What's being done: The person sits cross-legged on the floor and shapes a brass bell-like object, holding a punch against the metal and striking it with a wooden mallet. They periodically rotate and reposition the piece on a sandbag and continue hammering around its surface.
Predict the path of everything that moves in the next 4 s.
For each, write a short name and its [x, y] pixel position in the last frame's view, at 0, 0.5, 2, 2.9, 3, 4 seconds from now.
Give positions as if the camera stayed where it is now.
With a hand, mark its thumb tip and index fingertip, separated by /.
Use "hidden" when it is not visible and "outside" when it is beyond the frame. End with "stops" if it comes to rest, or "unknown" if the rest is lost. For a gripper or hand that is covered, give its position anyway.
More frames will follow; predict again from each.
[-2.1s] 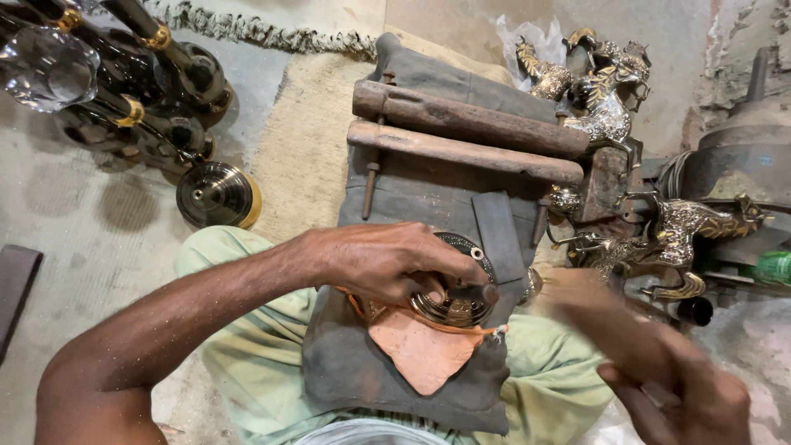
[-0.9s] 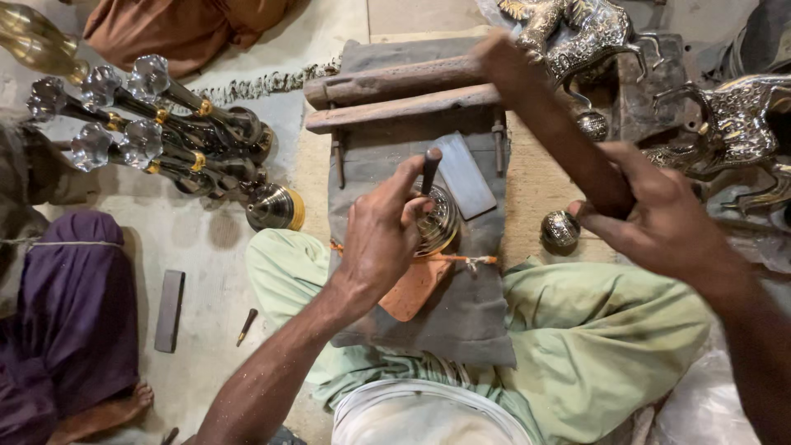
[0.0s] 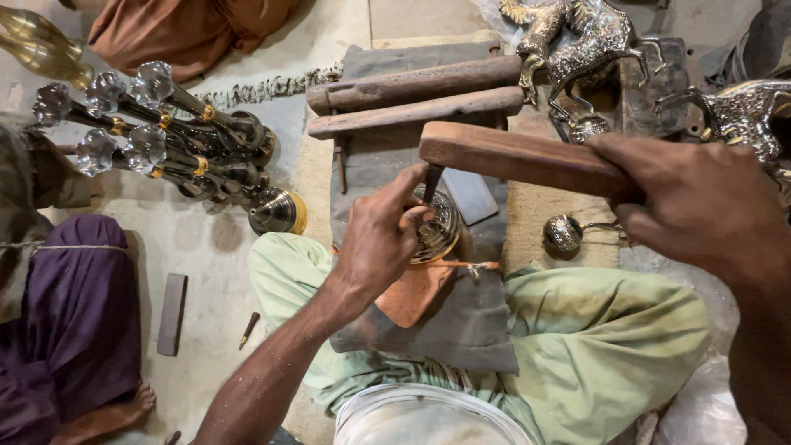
wooden mallet stick: [544, 162] [555, 137] [524, 172] [586, 145] [527, 181] [533, 191]
dark metal punch: [431, 183] [431, 182] [422, 191] [414, 198] [414, 200] [396, 200]
left hand: [412, 209]/[428, 160] [401, 214]/[429, 168] [402, 211]/[422, 173] [385, 215]/[414, 181] [381, 218]/[417, 183] [384, 216]/[401, 185]
right hand: [616, 207]/[598, 144] [609, 210]/[598, 138] [584, 203]/[574, 133] [596, 196]/[585, 149] [594, 193]/[587, 151] [590, 205]/[592, 163]

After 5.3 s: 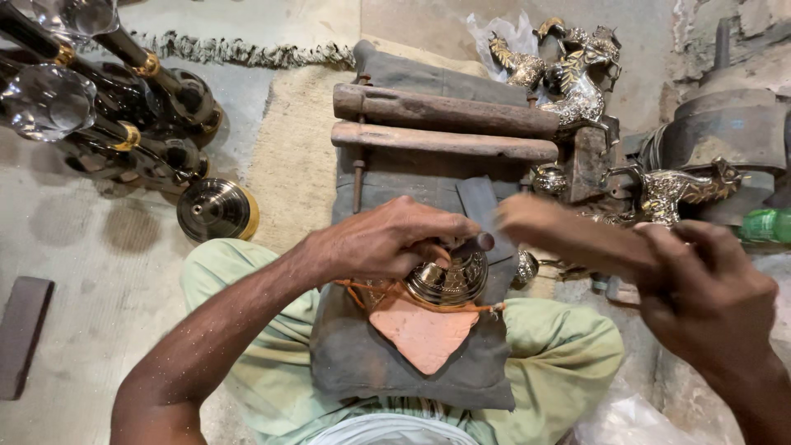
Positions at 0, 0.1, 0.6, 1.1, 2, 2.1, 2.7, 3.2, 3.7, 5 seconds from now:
wooden mallet stick: [587, 242] [623, 221] [577, 242] [589, 224] [529, 286] [541, 294] [531, 280] [581, 246] [576, 219] [596, 223]
dark metal punch: [471, 247] [467, 247] [456, 239] [452, 233] [460, 199] [471, 201] [464, 207] [509, 253] [530, 253] [526, 258]
engraved brass bell-shaped piece: [447, 273] [447, 273] [447, 273] [447, 273] [450, 260] [454, 258] [446, 267] [461, 272] stops
left hand: [446, 260]/[488, 236] [444, 260]/[485, 235] [435, 246]/[473, 231] [433, 249]/[468, 224] [483, 241]/[449, 233] [489, 243]/[463, 234] [478, 256]/[445, 241] [508, 290]/[515, 247] [508, 288]/[535, 239] [505, 289]/[536, 239]
right hand: [637, 276]/[664, 231] [634, 274]/[676, 232] [663, 277]/[662, 224] [646, 257]/[664, 203] [496, 340]/[508, 293] [509, 358]/[517, 296] [507, 332]/[516, 285] [546, 296]/[568, 265] [585, 279]/[597, 229] [628, 276]/[628, 237]

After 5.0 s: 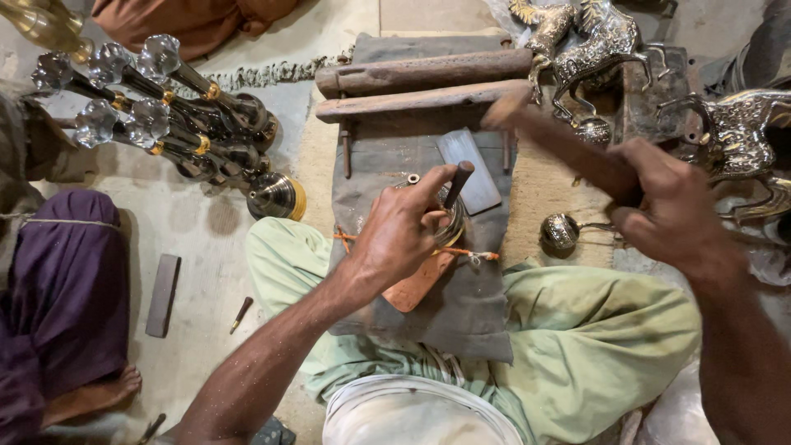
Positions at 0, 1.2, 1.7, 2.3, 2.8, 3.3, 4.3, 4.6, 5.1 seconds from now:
wooden mallet stick: [571, 153] [560, 176] [567, 173] [585, 193] [562, 203] [558, 221] [564, 232] [630, 208] [562, 234]
dark metal punch: [456, 185] [452, 190] [451, 192] [448, 195] [444, 196] [440, 201] [431, 206] [427, 204] [421, 206]
left hand: [441, 217]/[463, 165] [435, 217]/[461, 173] [437, 219]/[455, 174] [429, 223]/[457, 178] [422, 224]/[452, 181] [416, 222]/[447, 184] [406, 222]/[433, 193] [402, 223]/[428, 191] [400, 231]/[422, 196]
right hand: [617, 207]/[611, 163] [595, 224]/[598, 181] [587, 228]/[601, 184] [579, 238]/[592, 193] [572, 250]/[584, 207] [577, 256]/[606, 210] [579, 261]/[611, 228] [580, 263]/[612, 232] [576, 267]/[605, 234]

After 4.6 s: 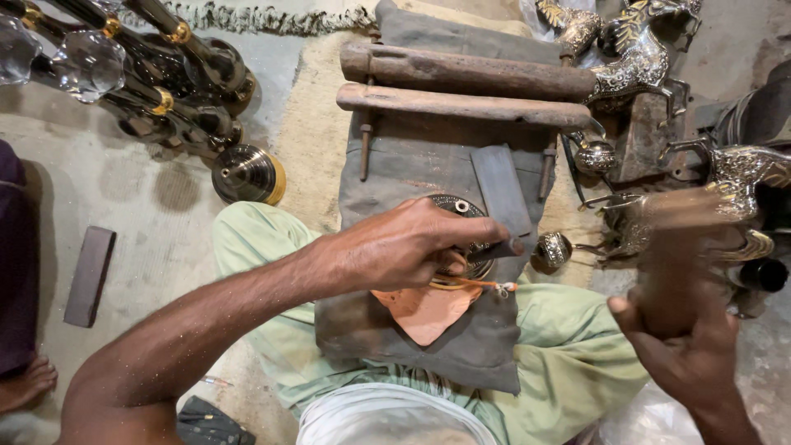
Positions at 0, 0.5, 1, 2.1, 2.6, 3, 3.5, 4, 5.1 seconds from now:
wooden mallet stick: [674, 266] [594, 278] [677, 264] [673, 273] [616, 272] [673, 282] [607, 278] [690, 260] [598, 198]
dark metal punch: [494, 252] [487, 253] [482, 252] [466, 248] [460, 247] [452, 243] [448, 245] [402, 133] [511, 213]
left hand: [458, 267]/[500, 239] [455, 276]/[491, 242] [450, 274]/[493, 234] [428, 267]/[467, 239] [425, 251]/[469, 237] [420, 251]/[468, 234] [414, 253]/[468, 235] [403, 167]/[418, 114] [456, 238]/[517, 192]
right hand: [611, 311]/[649, 286] [606, 315]/[643, 287] [612, 302]/[649, 278] [625, 309]/[647, 285] [630, 306]/[647, 293] [625, 300]/[650, 292] [628, 304]/[644, 296] [621, 314]/[659, 302] [651, 257]/[668, 198]

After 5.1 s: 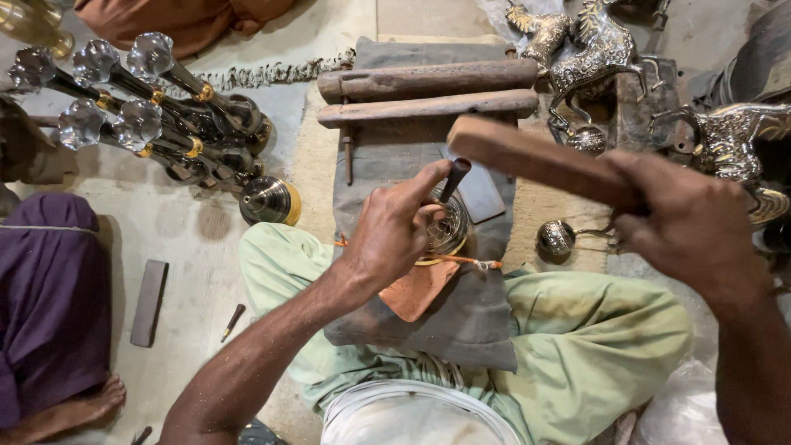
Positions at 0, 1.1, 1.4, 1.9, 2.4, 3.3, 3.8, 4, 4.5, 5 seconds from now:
wooden mallet stick: [550, 166] [569, 160] [582, 145] [545, 174] [570, 172] [575, 147] [571, 140] [620, 132] [544, 161] [490, 216]
dark metal punch: [452, 182] [450, 183] [450, 185] [446, 189] [441, 189] [433, 191] [429, 194] [426, 194] [421, 195] [411, 200]
left hand: [412, 211]/[451, 161] [420, 206]/[459, 162] [420, 208]/[456, 168] [420, 210]/[450, 170] [416, 210]/[448, 171] [406, 216]/[438, 174] [405, 214]/[436, 176] [400, 217]/[433, 181] [395, 213]/[427, 182] [387, 218]/[413, 193]
right hand: [608, 212]/[612, 154] [617, 204]/[625, 158] [606, 208]/[628, 168] [617, 215]/[616, 177] [610, 214]/[627, 170] [605, 214]/[621, 170] [603, 218]/[635, 175] [613, 221]/[646, 175] [621, 232]/[637, 210] [605, 256]/[599, 222]

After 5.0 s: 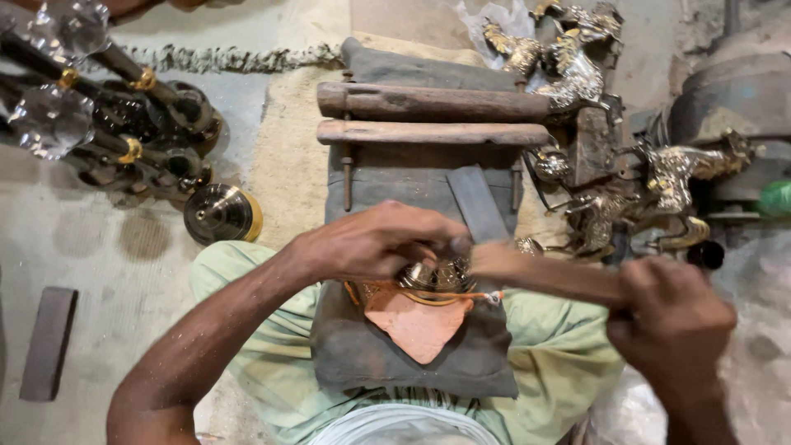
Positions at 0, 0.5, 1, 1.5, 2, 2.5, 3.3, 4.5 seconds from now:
wooden mallet stick: [556, 277] [533, 389] [531, 382] [531, 382] [528, 359] [649, 261] [630, 261] [613, 272]
dark metal punch: [455, 248] [383, 190] [427, 189] [414, 193] [488, 251] [514, 263] [509, 263] [502, 271]
engraved brass bell-shaped piece: [435, 271] [435, 271] [441, 258] [441, 258] [457, 264] [445, 258] stops
left hand: [423, 265]/[461, 243] [397, 219]/[390, 171] [451, 232]/[427, 219] [443, 232]/[417, 217] [487, 286]/[488, 237] [471, 286]/[520, 250] [479, 287]/[518, 252] [472, 295]/[511, 259]
right hand: [619, 297]/[624, 269] [515, 360]/[527, 352] [633, 307]/[659, 285] [595, 305]/[626, 275] [499, 346]/[514, 327] [592, 319]/[605, 271] [615, 293]/[618, 238] [638, 286]/[652, 245]

